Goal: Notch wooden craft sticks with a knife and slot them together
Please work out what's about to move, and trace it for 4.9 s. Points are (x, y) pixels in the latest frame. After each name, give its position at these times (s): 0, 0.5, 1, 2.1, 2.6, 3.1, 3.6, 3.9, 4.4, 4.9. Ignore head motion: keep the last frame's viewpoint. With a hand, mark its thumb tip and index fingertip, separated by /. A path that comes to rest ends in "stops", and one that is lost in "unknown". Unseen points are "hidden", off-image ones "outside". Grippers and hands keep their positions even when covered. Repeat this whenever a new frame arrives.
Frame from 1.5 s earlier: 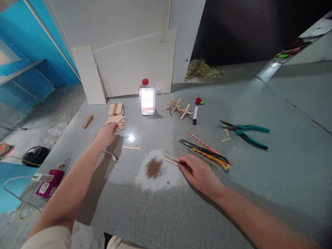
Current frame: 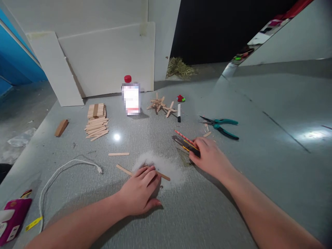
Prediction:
pink pencil: (187, 140) (188, 139) (202, 132) (199, 130) (194, 141) (197, 139) (203, 135) (168, 160) (167, 156) (193, 157)
yellow and black utility knife: (189, 147) (195, 143) (206, 138) (208, 141) (213, 145) stops
clear triangular ruler: (185, 158) (185, 158) (195, 157) (197, 165) (198, 164) (201, 182) (204, 207) outside (156, 200) (160, 171)
right hand: (191, 151)/(193, 149) (199, 149)/(200, 146) (207, 145)/(207, 142) (200, 142)/(204, 135) (199, 145)/(200, 139) (200, 146)/(201, 139) (204, 145)/(200, 138) (175, 171)/(172, 158) (172, 160)/(170, 154) (195, 152)/(187, 151)

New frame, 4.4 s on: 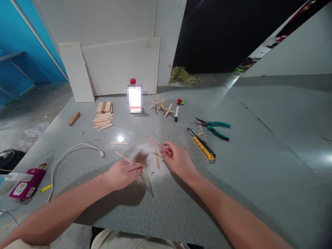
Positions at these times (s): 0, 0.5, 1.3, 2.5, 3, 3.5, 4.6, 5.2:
wooden craft stick: (157, 160) (157, 160) (157, 146) (162, 149) (161, 148) stops
pink pencil: (161, 147) (182, 149) (165, 156) (166, 158) (166, 158) (166, 157) (166, 157) (168, 155)
clear triangular ruler: (146, 179) (153, 160) (155, 157) (154, 159) (154, 159) (154, 159) (154, 159) (156, 161)
left hand: (138, 173)/(142, 173) (153, 164)/(154, 158) (157, 162)/(156, 157) (134, 95)/(146, 95) (139, 93)/(144, 94) (140, 92)/(143, 94) (135, 100)/(146, 101) (163, 176)/(153, 152)
right hand: (164, 152)/(164, 147) (184, 145)/(178, 144) (162, 158)/(160, 158) (161, 163)/(159, 156) (161, 162)/(160, 156) (161, 162)/(159, 156) (162, 162)/(160, 156) (163, 160)/(162, 153)

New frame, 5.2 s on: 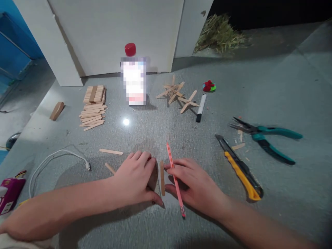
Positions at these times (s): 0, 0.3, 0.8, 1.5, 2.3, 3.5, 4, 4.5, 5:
left hand: (165, 210)/(154, 167) (162, 208)/(156, 168) (159, 206)/(157, 168) (160, 205)/(159, 169) (167, 202)/(164, 163) (168, 198)/(161, 164) (170, 202)/(161, 165) (171, 206)/(161, 164) (170, 206)/(161, 162)
right hand: (167, 185)/(166, 175) (164, 189)/(163, 178) (164, 189)/(163, 177) (164, 189)/(163, 177) (165, 186)/(163, 176) (171, 179)/(165, 180) (169, 183)/(166, 179) (166, 184)/(165, 179) (165, 183)/(166, 180)

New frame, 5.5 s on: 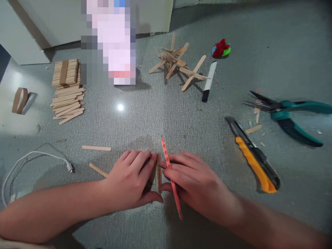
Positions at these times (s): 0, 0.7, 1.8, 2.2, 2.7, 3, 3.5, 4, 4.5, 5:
pink pencil: (172, 178) (172, 178) (173, 179) (172, 179) (172, 178) (173, 179) (172, 179) (172, 178) (172, 179) (199, 188)
left hand: (169, 207)/(158, 157) (170, 209)/(157, 158) (165, 204)/(159, 156) (166, 207)/(158, 156) (166, 204)/(159, 157) (166, 202)/(157, 156) (166, 206)/(157, 158) (167, 207)/(159, 166) (169, 200)/(160, 168) (166, 198)/(163, 163)
right hand: (163, 182)/(166, 181) (165, 178)/(167, 182) (165, 181)/(167, 183) (166, 178)/(167, 182) (168, 179)/(167, 182) (167, 180)/(168, 182) (167, 180)/(168, 183) (169, 179)/(167, 182) (170, 179)/(167, 183) (182, 182)/(179, 185)

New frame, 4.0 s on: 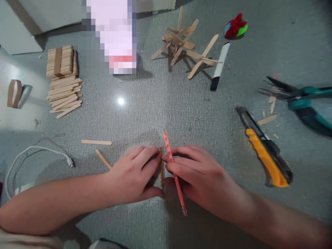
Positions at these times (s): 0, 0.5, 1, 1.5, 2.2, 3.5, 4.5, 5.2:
pink pencil: (175, 172) (175, 173) (205, 183) (235, 168) (223, 201) (221, 198) (216, 197) (217, 196)
left hand: (170, 200)/(162, 160) (171, 194)/(162, 162) (168, 191)/(166, 157) (167, 191)/(164, 156) (167, 191)/(163, 158) (168, 192)/(162, 158) (169, 188)/(163, 157) (169, 187)/(163, 158)
right hand: (172, 172)/(170, 176) (172, 173)/(169, 177) (186, 176)/(183, 179) (205, 162)/(199, 166) (176, 171)/(191, 185) stops

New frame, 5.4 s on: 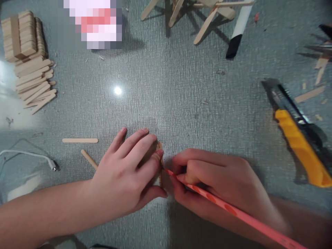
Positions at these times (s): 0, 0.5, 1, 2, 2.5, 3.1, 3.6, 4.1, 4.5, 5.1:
pink pencil: (231, 210) (231, 209) (230, 209) (230, 210) (234, 209) (240, 209) (243, 206) (238, 205) (236, 205) (234, 204)
right hand: (173, 171)/(193, 192) (174, 171)/(193, 192) (176, 171)/(195, 194) (176, 171)/(197, 193) (174, 169)/(194, 189) (175, 169)/(195, 190) (180, 170)/(196, 189) stops

